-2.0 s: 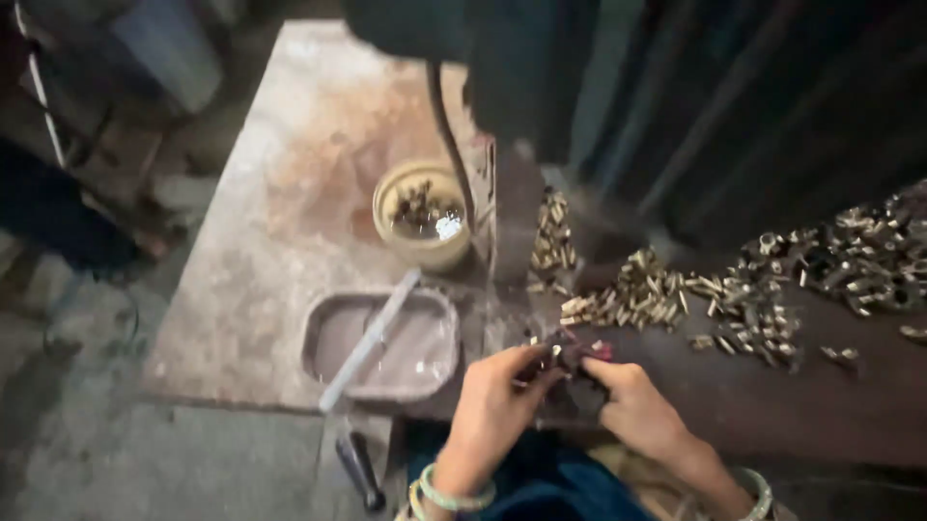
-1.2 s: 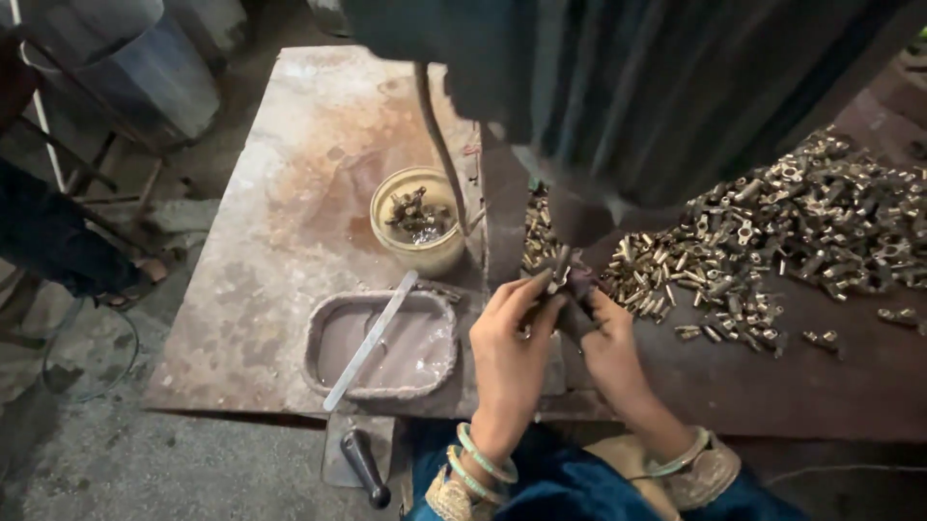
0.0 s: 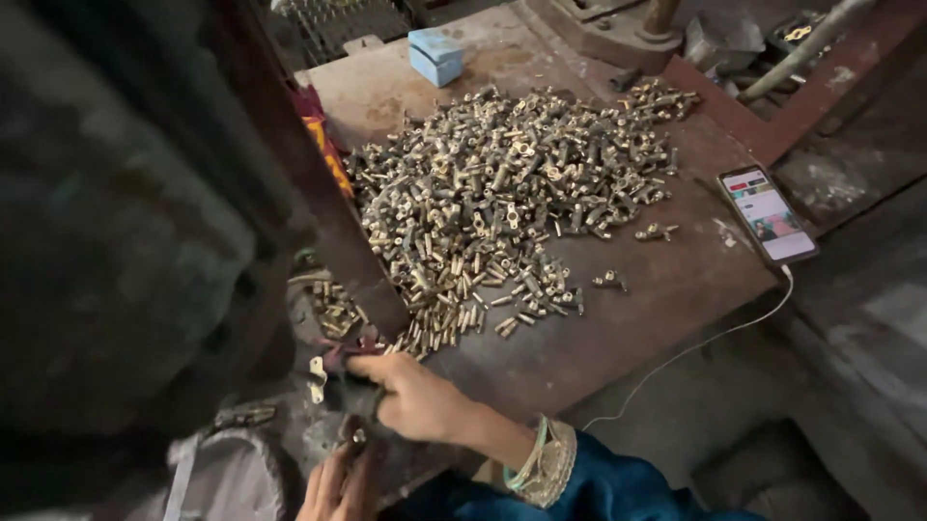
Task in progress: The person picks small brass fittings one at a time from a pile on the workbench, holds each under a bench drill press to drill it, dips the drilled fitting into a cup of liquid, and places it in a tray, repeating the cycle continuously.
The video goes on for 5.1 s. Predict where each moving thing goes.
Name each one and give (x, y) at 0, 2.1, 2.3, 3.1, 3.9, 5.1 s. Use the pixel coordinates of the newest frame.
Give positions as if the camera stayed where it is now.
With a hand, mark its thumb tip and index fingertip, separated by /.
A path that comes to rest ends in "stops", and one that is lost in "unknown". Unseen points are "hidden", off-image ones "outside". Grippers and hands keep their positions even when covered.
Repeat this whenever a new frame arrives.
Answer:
dark clamp tool with red end: (348, 362) hidden hidden (313, 429) (351, 403) (359, 390)
brass valve fitting 2: (317, 378) hidden hidden (271, 450) (326, 389) (330, 377)
brass valve fitting 3: (355, 436) hidden hidden outside (351, 479) (351, 479)

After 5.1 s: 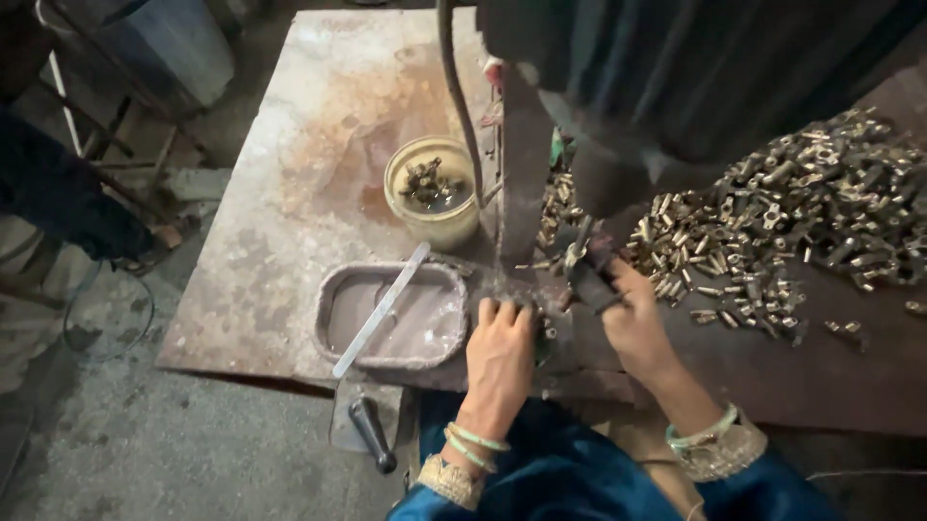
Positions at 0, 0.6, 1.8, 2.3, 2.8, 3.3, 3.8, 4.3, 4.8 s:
dark clamp tool with red end: (591, 275) (590, 282) (586, 307) (580, 285) (591, 289) (575, 259) (606, 264) (579, 281) (592, 273)
brass valve fitting 3: (547, 336) (547, 336) (561, 295) (563, 255) (563, 271) (542, 258) (575, 260) (557, 261) (561, 258)
brass valve fitting 4: hidden hidden hidden hidden hidden (605, 404) (564, 348) (548, 334) (548, 334)
left hand: (527, 336)/(527, 311) (529, 314)/(511, 279) (558, 316)/(550, 291) (561, 283)/(553, 253) (757, 317)/(780, 296) (597, 384)/(601, 374) (564, 375)/(574, 347) (731, 338)/(733, 328) (605, 399)/(606, 386)
right hand: (600, 299)/(591, 261) (596, 287)/(570, 262) (592, 332)/(579, 289) (579, 293)/(571, 278) (597, 308)/(583, 273) (586, 298)/(565, 255) (591, 288)/(572, 260) (575, 299)/(565, 256) (603, 302)/(600, 262)

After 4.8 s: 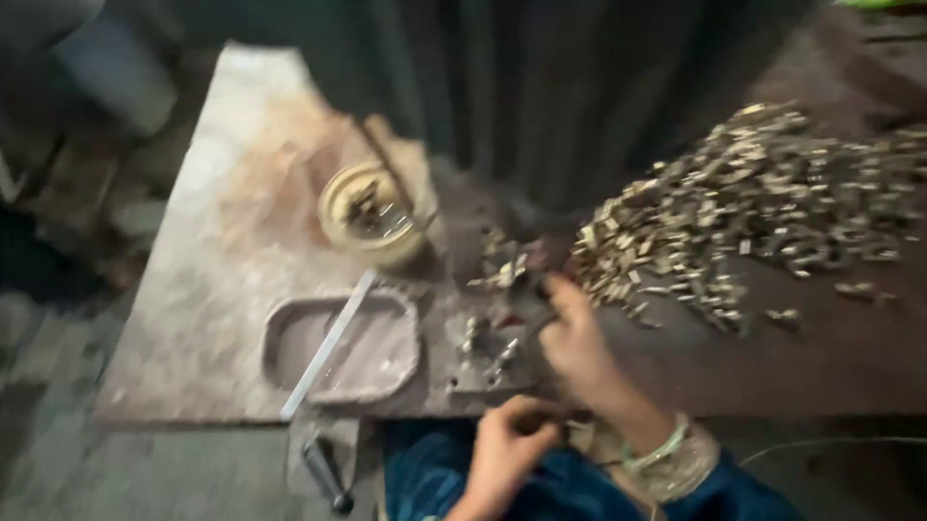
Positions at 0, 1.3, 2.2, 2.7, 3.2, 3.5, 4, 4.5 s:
dark clamp tool with red end: (539, 287) (523, 294) (527, 302) (542, 302) (534, 384) (514, 355) (506, 317) (496, 277)
brass valve fitting 3: (507, 274) (507, 275) (508, 282) (507, 281) (480, 363) (360, 275) hidden hidden
brass valve fitting 4: (504, 359) (504, 359) (504, 359) (504, 359) (504, 359) (512, 341) (524, 311) (517, 279)
left hand: (558, 415)/(558, 401) (468, 394)/(461, 382) (455, 361)/(442, 338) (454, 323)/(440, 285) (451, 359)/(454, 337) (382, 283)/(371, 256) (515, 348)/(487, 309) (502, 404)/(493, 377)
right hand: (552, 315)/(545, 275) (529, 318)/(515, 281) (526, 314)/(503, 291) (525, 319)/(519, 291) (544, 395)/(522, 364) (542, 381)/(513, 341) (509, 322)/(499, 297) (487, 285)/(488, 279)

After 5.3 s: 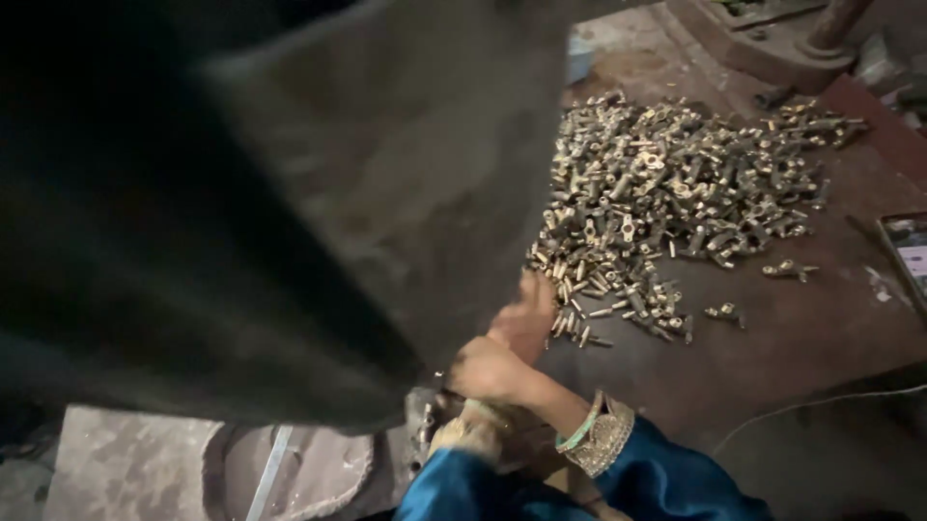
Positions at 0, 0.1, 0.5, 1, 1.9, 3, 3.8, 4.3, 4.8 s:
dark clamp tool with red end: (420, 346) (418, 347) (411, 350) (413, 347) (409, 349) (403, 345) (406, 348) (419, 349) (473, 380)
brass valve fitting 4: (442, 379) (437, 353) (430, 351) (433, 383) (350, 415) (369, 426) (361, 391) (388, 398) (452, 397)
left hand: (533, 309)/(536, 276) (539, 341)/(536, 310) (521, 487)/(517, 451) (463, 429)/(463, 401) (334, 480)/(336, 464) (419, 449)/(401, 427) (381, 450)/(355, 410) (338, 463)/(284, 456) (416, 432)/(399, 407)
right hand: (438, 364)/(427, 343) (436, 361)/(431, 352) (409, 373)/(388, 364) (414, 378)/(392, 364) (396, 358)/(390, 344) (392, 357)/(390, 337) (391, 347)/(389, 334) (410, 352)/(397, 340) (477, 374)/(463, 340)

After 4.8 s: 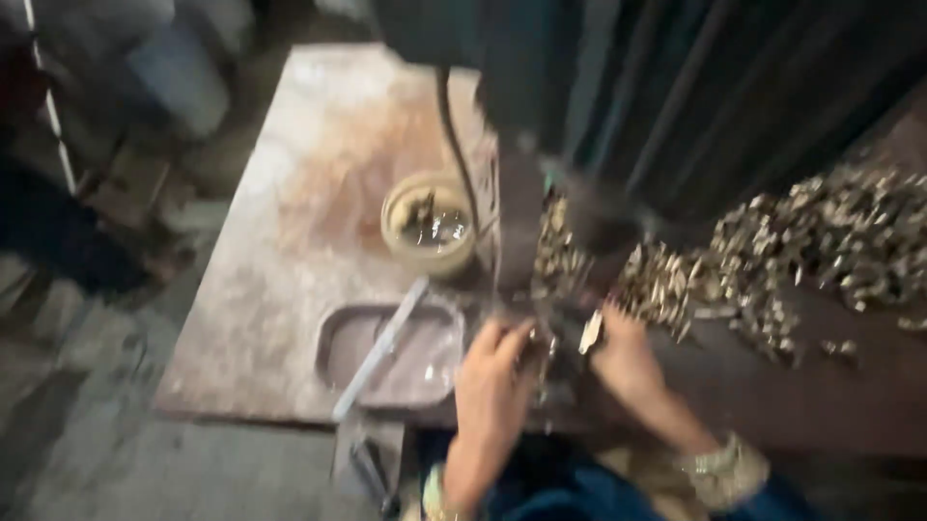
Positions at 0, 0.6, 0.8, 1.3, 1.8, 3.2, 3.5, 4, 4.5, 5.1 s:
dark clamp tool with red end: (579, 340) (576, 345) (583, 352) (565, 298) (567, 309) (567, 308) (559, 285) (554, 281) (561, 280) (562, 274)
brass valve fitting 5: (553, 353) (553, 353) (556, 330) (584, 298) (558, 306) (576, 293) (578, 288) (577, 284) (585, 287) (586, 286)
small brass pin 3: hidden hidden hidden hidden hidden hidden hidden (447, 362) (547, 390) hidden
left hand: (543, 356)/(534, 330) (501, 320)/(496, 303) (565, 352)/(554, 327) (555, 387)/(548, 353) (717, 289)/(734, 250) (592, 447)/(614, 428) (428, 375)/(432, 361) (448, 369)/(448, 359) (548, 409)/(542, 395) (529, 379)/(528, 340)
right hand: (585, 336)/(579, 301) (600, 378)/(572, 337) (575, 367)/(567, 320) (573, 314)/(576, 294) (554, 304)/(545, 284) (560, 308)/(573, 267) (548, 283)/(547, 266) (543, 281)/(546, 266) (548, 277)/(549, 265) (549, 274)/(552, 260)

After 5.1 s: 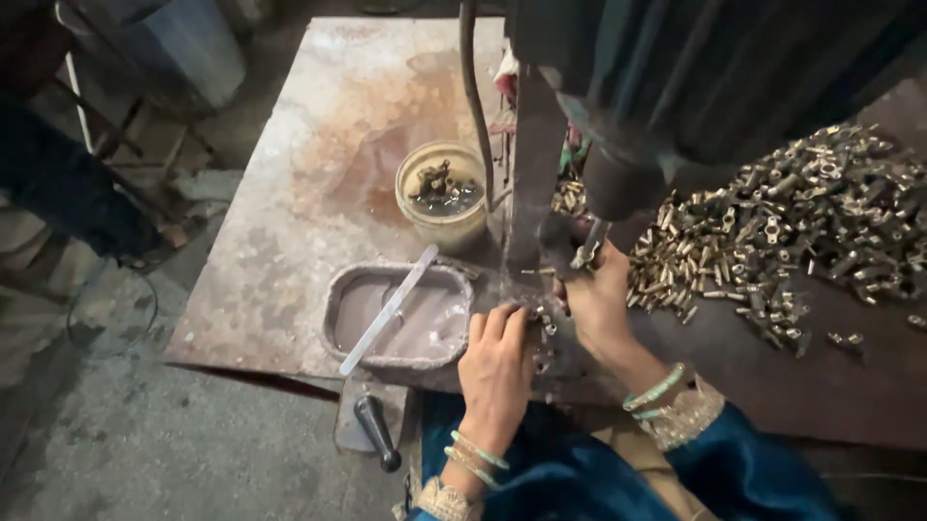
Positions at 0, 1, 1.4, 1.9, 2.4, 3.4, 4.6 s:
dark clamp tool with red end: (562, 243) (545, 263) (571, 296) (566, 335) (600, 300) (588, 267) (586, 283)
brass valve fitting 5: (585, 255) (574, 260) (549, 303) hidden hidden hidden hidden
brass valve fitting 6: (547, 330) (547, 330) (547, 330) (547, 330) (592, 267) (566, 254) (567, 254)
brass valve fitting 7: hidden hidden hidden hidden hidden (673, 333) (539, 334)
left hand: (525, 346)/(526, 307) (561, 285)/(570, 248) (565, 329)/(558, 306) (477, 284)/(471, 264) (575, 284)/(572, 254) (648, 353)/(643, 336) (437, 333)/(442, 323)
right hand: (549, 243)/(552, 230) (557, 284)/(558, 282) (579, 335)/(571, 294) (589, 353)/(566, 327) (597, 313)/(601, 277) (600, 309)/(594, 261) (587, 304)/(578, 266)

